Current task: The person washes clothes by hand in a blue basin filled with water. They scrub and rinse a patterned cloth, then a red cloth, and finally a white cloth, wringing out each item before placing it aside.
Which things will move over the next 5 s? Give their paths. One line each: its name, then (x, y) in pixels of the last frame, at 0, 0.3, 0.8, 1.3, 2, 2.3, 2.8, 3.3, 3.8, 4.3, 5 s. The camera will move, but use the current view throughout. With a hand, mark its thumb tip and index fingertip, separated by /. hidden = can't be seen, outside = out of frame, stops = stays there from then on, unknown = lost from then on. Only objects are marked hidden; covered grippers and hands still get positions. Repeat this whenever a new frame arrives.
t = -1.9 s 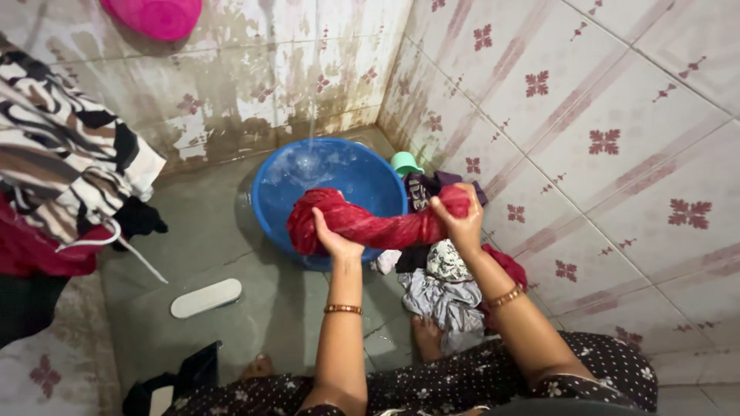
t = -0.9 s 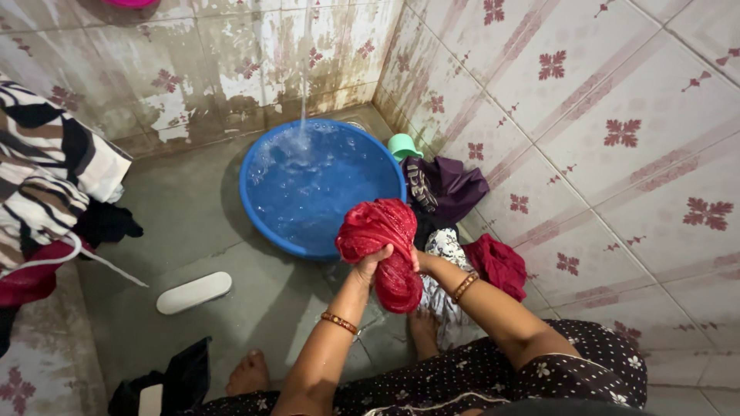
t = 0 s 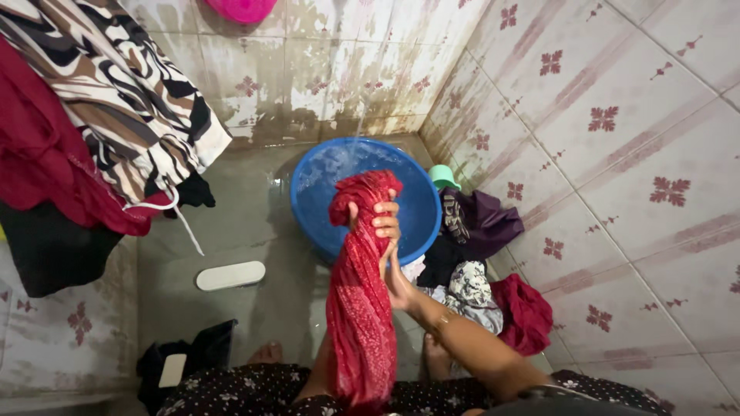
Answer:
red patterned cloth: (362, 277) (370, 271) (387, 283) (383, 284) (384, 295) (388, 311) (386, 318) (375, 325) (381, 323) (444, 181) (463, 203)
left hand: (347, 237)/(368, 235) (290, 337)/(281, 335) (277, 346)/(269, 353) (282, 349)/(276, 336) (278, 344)/(270, 340) (277, 344)/(272, 334) (280, 350)/(275, 334) (280, 346)/(274, 336) (348, 280)/(343, 267) (452, 158)/(450, 93) (548, 251)/(626, 226)
right hand: (377, 274)/(368, 254) (396, 221)/(387, 214) (394, 210)/(396, 206) (412, 179)/(383, 201) (417, 194)/(424, 201) (409, 231)/(417, 229) (399, 273)/(391, 248) (396, 237)/(399, 234) (393, 230)/(406, 196) (475, 259)/(501, 210) (391, 193)/(429, 130)

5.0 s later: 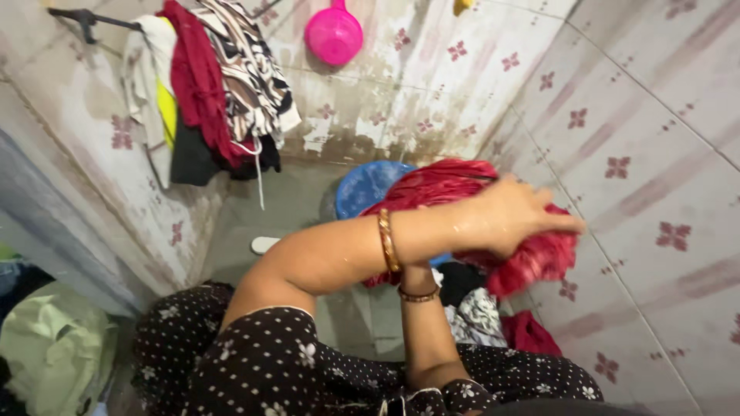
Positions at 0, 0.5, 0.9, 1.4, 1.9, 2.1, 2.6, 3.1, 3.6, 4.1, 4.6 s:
red patterned cloth: (457, 191) (308, 32) (300, 91) (293, 64) (284, 56) (280, 52) (271, 44) stops
plain crimson cloth: (530, 335) (530, 335) (530, 335) (530, 335) (539, 344) (535, 347) (497, 202) (402, 191) (384, 216) (379, 220) (394, 210)
left hand: (516, 235)/(579, 220) outside outside (286, 43)/outside (373, 146)/(376, 119) (401, 167)/(405, 148) (476, 251)/(472, 210) (383, 173)/(377, 166) (378, 231)/(382, 217) (370, 255)/(375, 234) (380, 243)/(376, 218)
right hand: (395, 156)/(432, 121) outside (254, 17)/outside (304, 189)/(308, 158) (518, 326)/(550, 330) (518, 334)/(529, 343) (527, 206)/(526, 200) (453, 187)/(450, 188) (385, 240)/(392, 225) (374, 242)/(382, 226) (458, 173)/(455, 172)

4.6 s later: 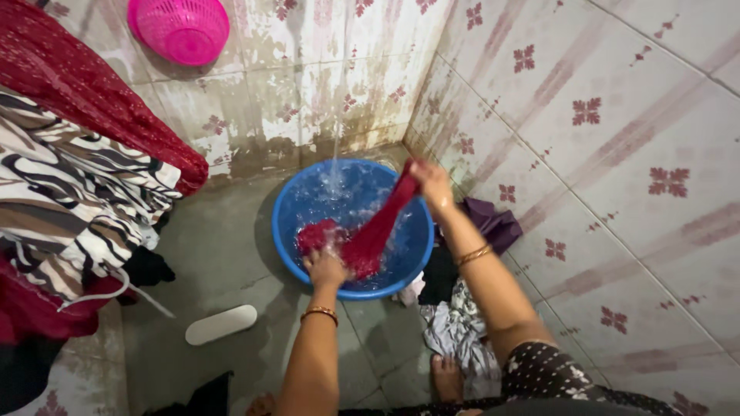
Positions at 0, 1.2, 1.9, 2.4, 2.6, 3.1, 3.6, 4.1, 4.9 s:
left hand: (352, 271)/(337, 243) (346, 279)/(342, 271) (305, 223)/(294, 221) (329, 251)/(331, 242) (350, 267)/(352, 260) (347, 254)/(343, 249) (296, 210)/(296, 202) (310, 214)/(307, 205) (357, 272)/(358, 269)
right hand: (413, 169)/(409, 167) (379, 270)/(371, 263) (447, 244)/(454, 238) (394, 240)/(396, 232) (363, 271)/(362, 251) (378, 245)/(375, 245) (418, 205)/(416, 205) (396, 211)/(397, 208) (381, 270)/(378, 265)

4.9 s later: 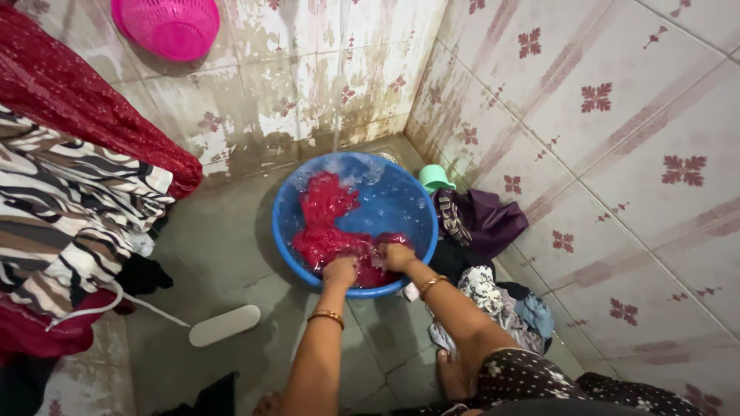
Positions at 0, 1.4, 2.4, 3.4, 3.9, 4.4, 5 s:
plain crimson cloth: (341, 237) (348, 259) (351, 241) (363, 247) (368, 198) (376, 136) (348, 222)
left hand: (355, 262)/(357, 259) (310, 206)/(304, 190) (334, 253)/(335, 221) (313, 275)/(300, 247) (278, 153)/(267, 122) (321, 19)/outside (348, 261)/(349, 238)
right hand: (380, 259)/(377, 255) (374, 318)/(375, 309) (398, 234)/(392, 220) (433, 262)/(417, 225) (474, 113)/(476, 112) outside (375, 245)/(370, 234)

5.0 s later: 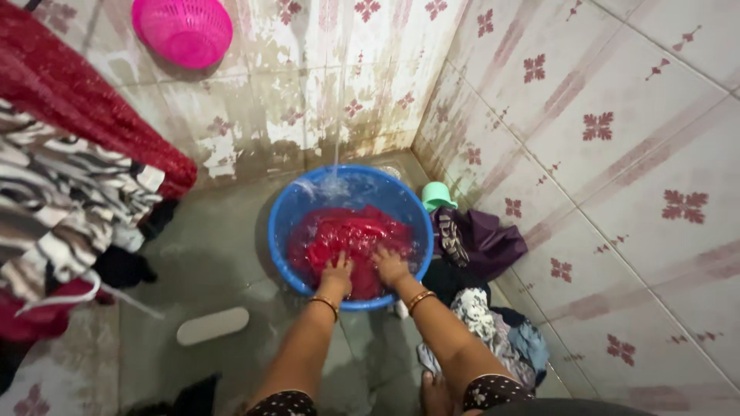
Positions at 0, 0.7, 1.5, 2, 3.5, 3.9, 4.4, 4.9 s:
plain crimson cloth: (350, 243) (362, 250) (367, 258) (350, 265) (375, 252) (337, 254) (346, 249) (433, 222)
left hand: (347, 282)/(350, 259) (301, 224)/(305, 218) (372, 209)/(368, 197) (347, 267)/(357, 234) (356, 282)/(335, 252) (368, 298)/(366, 286) (362, 268)/(361, 254) (422, 241)/(405, 216)
right hand: (375, 268)/(371, 256) (441, 220)/(430, 209) (401, 206)/(400, 203) (373, 256)/(369, 230) (458, 73)/(455, 51) (385, 257)/(380, 239) (389, 256)/(383, 243) (572, 106)/(558, 84)

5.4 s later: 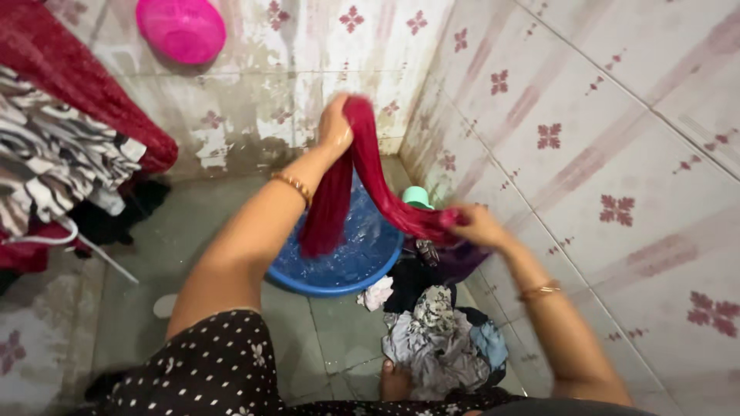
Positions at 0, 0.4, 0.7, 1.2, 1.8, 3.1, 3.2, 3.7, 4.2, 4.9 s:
plain crimson cloth: (364, 168) (325, 199) (292, 211) (303, 230) (297, 271) (305, 260) (305, 263) (293, 280) (290, 269) (336, 276)
left hand: (347, 110)/(350, 90) (341, 161)/(342, 152) (309, 234)/(316, 217) (293, 263)/(296, 263) (281, 265)/(303, 257) (283, 239)/(299, 244) (292, 238)/(306, 248) (287, 244)/(295, 237) (291, 246)/(303, 253) (338, 253)/(346, 269)
right hand: (450, 226)/(446, 215) (338, 185)/(358, 135) (319, 236)/(319, 214) (317, 266)/(317, 245) (317, 324)/(310, 293) (367, 250)/(365, 257) (359, 261)/(353, 269) (309, 305)/(306, 306) (302, 320)/(269, 324) (363, 283)/(364, 288)

